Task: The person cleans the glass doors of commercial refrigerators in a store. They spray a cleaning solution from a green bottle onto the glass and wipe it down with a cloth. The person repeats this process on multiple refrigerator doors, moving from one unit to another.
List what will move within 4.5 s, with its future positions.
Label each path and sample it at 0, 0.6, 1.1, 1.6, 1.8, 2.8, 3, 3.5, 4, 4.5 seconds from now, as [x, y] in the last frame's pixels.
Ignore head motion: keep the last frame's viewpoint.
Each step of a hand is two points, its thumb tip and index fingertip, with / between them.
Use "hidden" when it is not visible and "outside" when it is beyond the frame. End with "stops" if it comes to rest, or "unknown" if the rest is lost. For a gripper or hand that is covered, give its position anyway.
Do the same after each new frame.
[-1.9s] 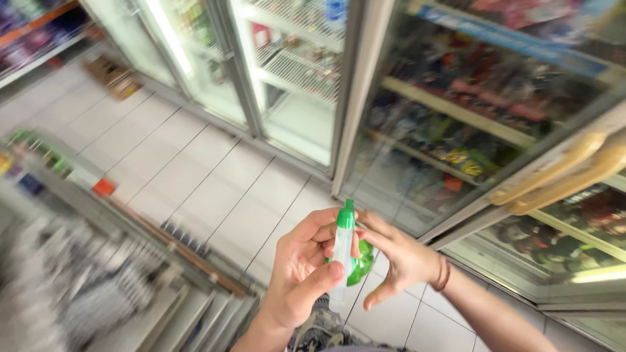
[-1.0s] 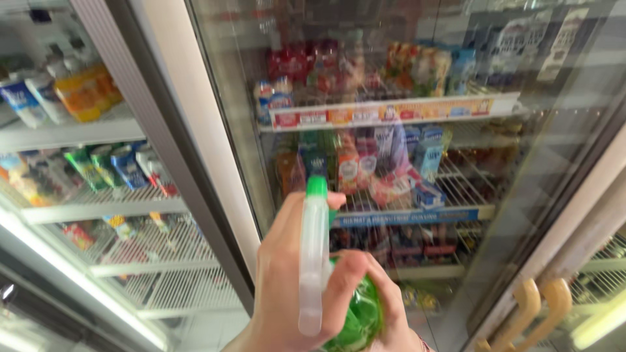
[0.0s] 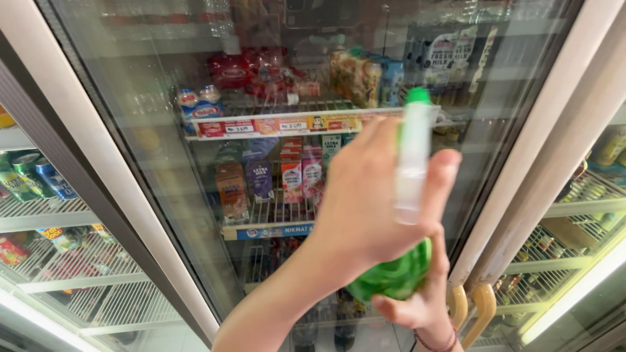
green spray bottle: [399, 249] [297, 274] [365, 277] [374, 274] [356, 285] outside outside outside outside outside
left hand: [457, 157]/[419, 149] [292, 228]/[285, 222] [380, 246]/[369, 237] [390, 250]/[379, 238] [361, 261]/[353, 252] outside outside outside outside outside
right hand: [377, 295]/[405, 214] [342, 305]/[336, 273] [462, 314]/[435, 281] [479, 305]/[438, 271] [440, 290]/[405, 267] outside outside outside unknown

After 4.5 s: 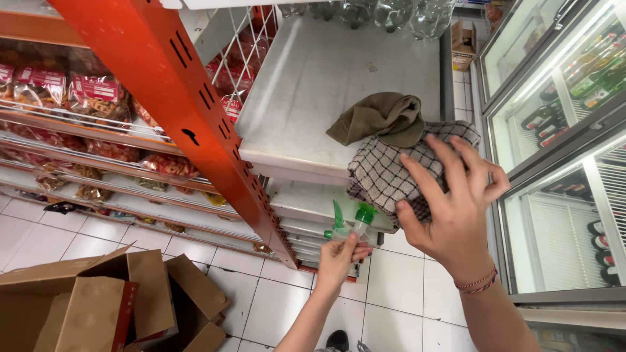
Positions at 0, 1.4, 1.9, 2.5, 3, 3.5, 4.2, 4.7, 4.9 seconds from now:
olive green cloth: [381, 118] [304, 188] [536, 279] outside outside outside outside outside outside
left hand: [352, 233]/[363, 244] [328, 252]/[309, 236] outside/[560, 297] outside unknown
right hand: [399, 198]/[407, 161] [391, 187]/[397, 170] [602, 323]/[563, 267] outside outside unknown

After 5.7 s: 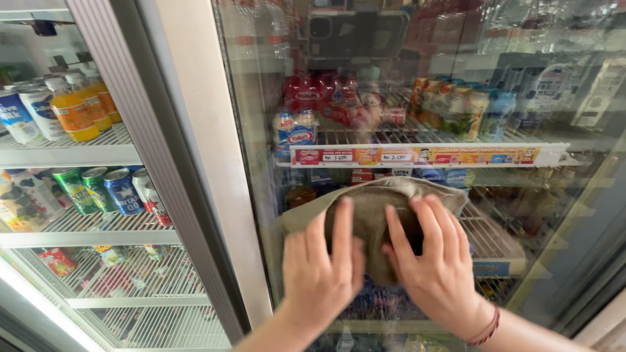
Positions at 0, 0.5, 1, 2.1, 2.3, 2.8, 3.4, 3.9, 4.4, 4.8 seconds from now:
olive green cloth: [374, 223] [355, 105] outside outside outside [576, 73] [430, 141] [341, 183] [287, 102] [273, 293]
left hand: [352, 236]/[341, 201] [350, 153]/[337, 85] outside outside outside [539, 136]/[578, 44] [415, 188]/[422, 120] [329, 210]/[326, 153] [270, 145]/[267, 95] [267, 304]/[265, 280]
right hand: [390, 243]/[391, 211] [358, 176]/[373, 109] outside outside outside [526, 168]/[561, 82] [409, 207]/[420, 141] [331, 224]/[336, 168] [273, 156]/[285, 106] [279, 312]/[276, 281]

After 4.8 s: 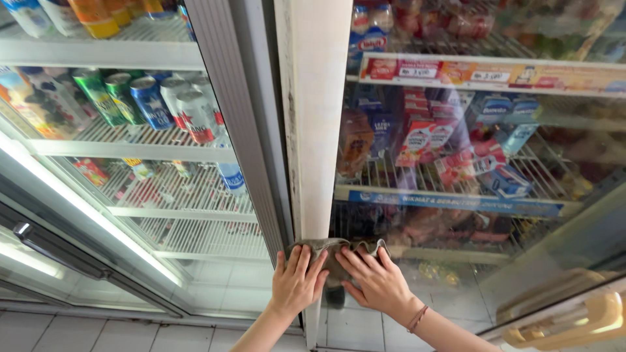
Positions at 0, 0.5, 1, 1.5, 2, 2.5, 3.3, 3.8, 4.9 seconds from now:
olive green cloth: [335, 258] [419, 81] [406, 260] [491, 249] [573, 243] [533, 273] outside [574, 282] [488, 297]
left hand: [327, 268]/[326, 244] [400, 130]/[395, 82] [405, 273]/[403, 248] [484, 261]/[490, 233] [577, 256]/[588, 225] [532, 282]/[547, 263] outside [568, 294]/[580, 282] [492, 302]/[497, 290]
right hand: [342, 279]/[339, 247] [409, 137]/[423, 89] [412, 280]/[407, 256] [485, 267]/[496, 236] [577, 263]/[577, 234] [531, 304]/[533, 272] outside [619, 314]/[613, 288] [498, 316]/[492, 300]

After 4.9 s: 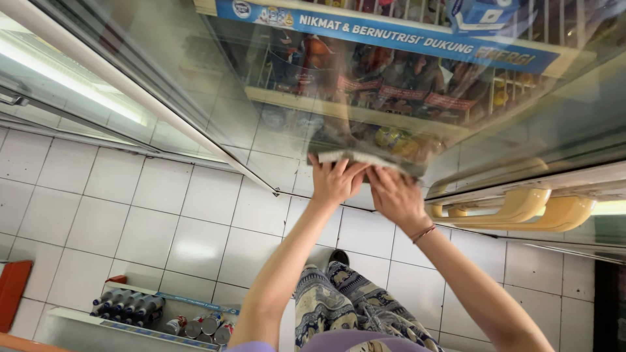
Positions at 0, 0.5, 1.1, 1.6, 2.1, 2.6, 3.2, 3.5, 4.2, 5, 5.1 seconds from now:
olive green cloth: [364, 164] [357, 134] [319, 155] [279, 165] [279, 199] [299, 204] [323, 243] [513, 256] [486, 276] [513, 238] [603, 243]
left hand: [367, 169]/[370, 157] [357, 139]/[364, 121] [321, 161]/[323, 141] [280, 188]/[261, 158] [280, 214]/[259, 199] [304, 209]/[284, 199] [361, 241]/[321, 193] [587, 276]/outside [548, 265]/[603, 262] [537, 240]/[604, 243] [623, 254]/outside
right hand: [371, 184]/[368, 167] [359, 152]/[369, 123] [328, 166]/[331, 148] [297, 178]/[290, 160] [290, 204]/[281, 193] [313, 211]/[306, 198] [449, 289]/[458, 285] [534, 331]/[566, 335] outside outside outside

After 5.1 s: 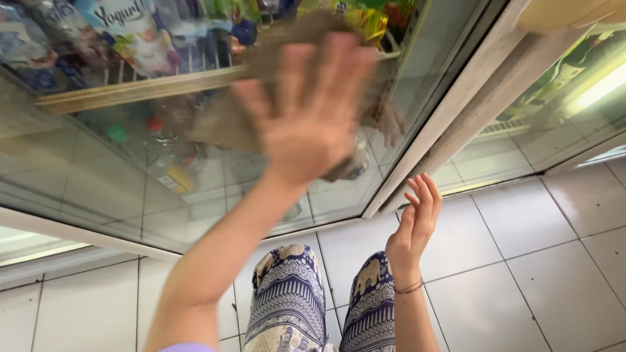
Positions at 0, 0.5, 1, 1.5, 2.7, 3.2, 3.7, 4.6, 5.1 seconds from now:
olive green cloth: [293, 93] [335, 209] [225, 162] [177, 223] [79, 195] [154, 236] [170, 225] [282, 186] [288, 240]
left hand: [331, 107]/[350, 72] [343, 208]/[364, 201] [246, 171]/[228, 144] [200, 221]/[168, 210] [116, 198]/[93, 173] [179, 238]/[178, 233] [207, 228]/[200, 217] [311, 213]/[314, 206] [295, 241]/[310, 230]
right hand: [413, 204]/[417, 176] [397, 214]/[398, 190] [299, 234]/[297, 210] [236, 247]/[235, 225] [178, 262]/[181, 245] [195, 276]/[191, 260] [227, 276]/[223, 258] [322, 278]/[319, 260] [360, 298]/[357, 276]

